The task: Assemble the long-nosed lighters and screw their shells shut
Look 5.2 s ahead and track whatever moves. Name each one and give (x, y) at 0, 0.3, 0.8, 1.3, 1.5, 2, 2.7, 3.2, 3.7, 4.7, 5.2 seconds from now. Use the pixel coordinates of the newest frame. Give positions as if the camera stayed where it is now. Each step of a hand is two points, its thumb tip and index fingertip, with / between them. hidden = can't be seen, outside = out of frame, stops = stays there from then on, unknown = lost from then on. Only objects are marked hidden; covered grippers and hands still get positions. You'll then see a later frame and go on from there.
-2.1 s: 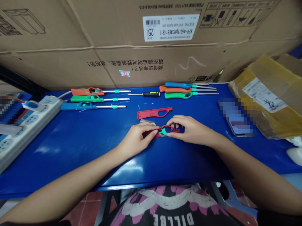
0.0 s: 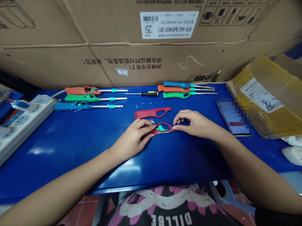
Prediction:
left hand: (153, 134)/(159, 129) (154, 134)/(159, 129) (159, 137)/(160, 132) (157, 135)/(160, 134) (157, 135)/(159, 134) (157, 135)/(161, 133) (158, 134)/(160, 134) (157, 133)/(158, 132) (158, 134)/(159, 133) stops
right hand: (173, 128)/(175, 127) (172, 126)/(173, 128) (171, 131)/(170, 130) (169, 130)/(170, 132) (168, 129)/(170, 131) (169, 129)/(171, 130) (168, 130)/(170, 131) (167, 133)/(168, 132) (167, 131)/(169, 132) (175, 128)/(179, 129) (175, 128)/(179, 131)

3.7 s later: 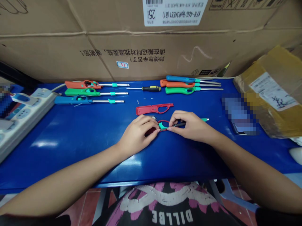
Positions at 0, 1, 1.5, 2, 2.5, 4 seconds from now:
left hand: (160, 131)/(160, 130) (160, 131)/(160, 130) (160, 132)/(160, 131) (160, 132)/(160, 131) (160, 132)/(160, 131) (154, 135)/(158, 126)
right hand: (168, 128)/(171, 129) (177, 125)/(181, 126) (178, 125)/(182, 128) (179, 125)/(181, 128) (177, 126)/(181, 128) (171, 124)/(175, 125)

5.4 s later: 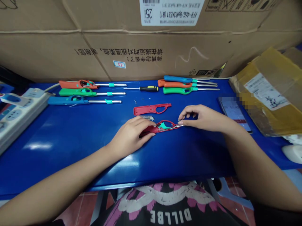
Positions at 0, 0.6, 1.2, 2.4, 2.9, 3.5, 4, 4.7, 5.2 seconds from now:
clear lighter fuel tank: (147, 118) (145, 118) (142, 122) (154, 129) (153, 127) (157, 128) (155, 130) stops
left hand: (155, 134)/(156, 127) (150, 124)/(150, 119) (142, 123)/(141, 120) (153, 133)/(157, 131) (155, 128)/(158, 125) (156, 136)/(162, 120) (151, 134)/(163, 124) (151, 135)/(163, 127) (151, 135)/(164, 127)
right hand: (178, 124)/(179, 122) (182, 123)/(183, 124) (167, 130)/(165, 129) (165, 129)/(165, 131) stops

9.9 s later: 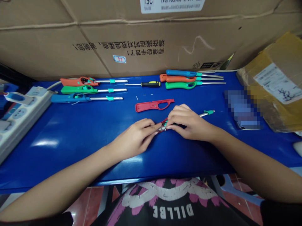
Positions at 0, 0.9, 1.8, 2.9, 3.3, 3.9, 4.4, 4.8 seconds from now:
red long-nosed lighter body with green trigger: (172, 124) (173, 124) (176, 124) (176, 122) (178, 120) (170, 119) stops
left hand: (156, 133)/(166, 126) (158, 133)/(166, 127) (156, 136)/(156, 123) (155, 128)/(159, 123) (157, 132)/(168, 124) (148, 126)/(161, 120) stops
right hand: (168, 126)/(169, 130) (167, 125)/(168, 128) (166, 127)/(161, 126) (166, 123)/(165, 118) (188, 100)/(187, 102) (180, 116)/(186, 117) (174, 120)/(176, 117) (171, 120)/(175, 117)

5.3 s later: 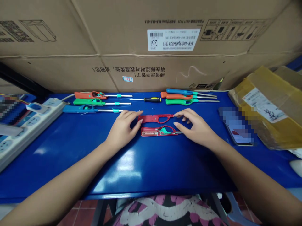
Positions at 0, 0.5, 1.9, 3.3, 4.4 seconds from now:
red lighter shell half: (156, 118) (156, 119) (159, 131) stops
left hand: (142, 121)/(145, 114) (144, 123)/(145, 116) (151, 137)/(153, 129) stops
right hand: (175, 123)/(173, 117) (174, 122)/(171, 114) (171, 134)/(167, 125) stops

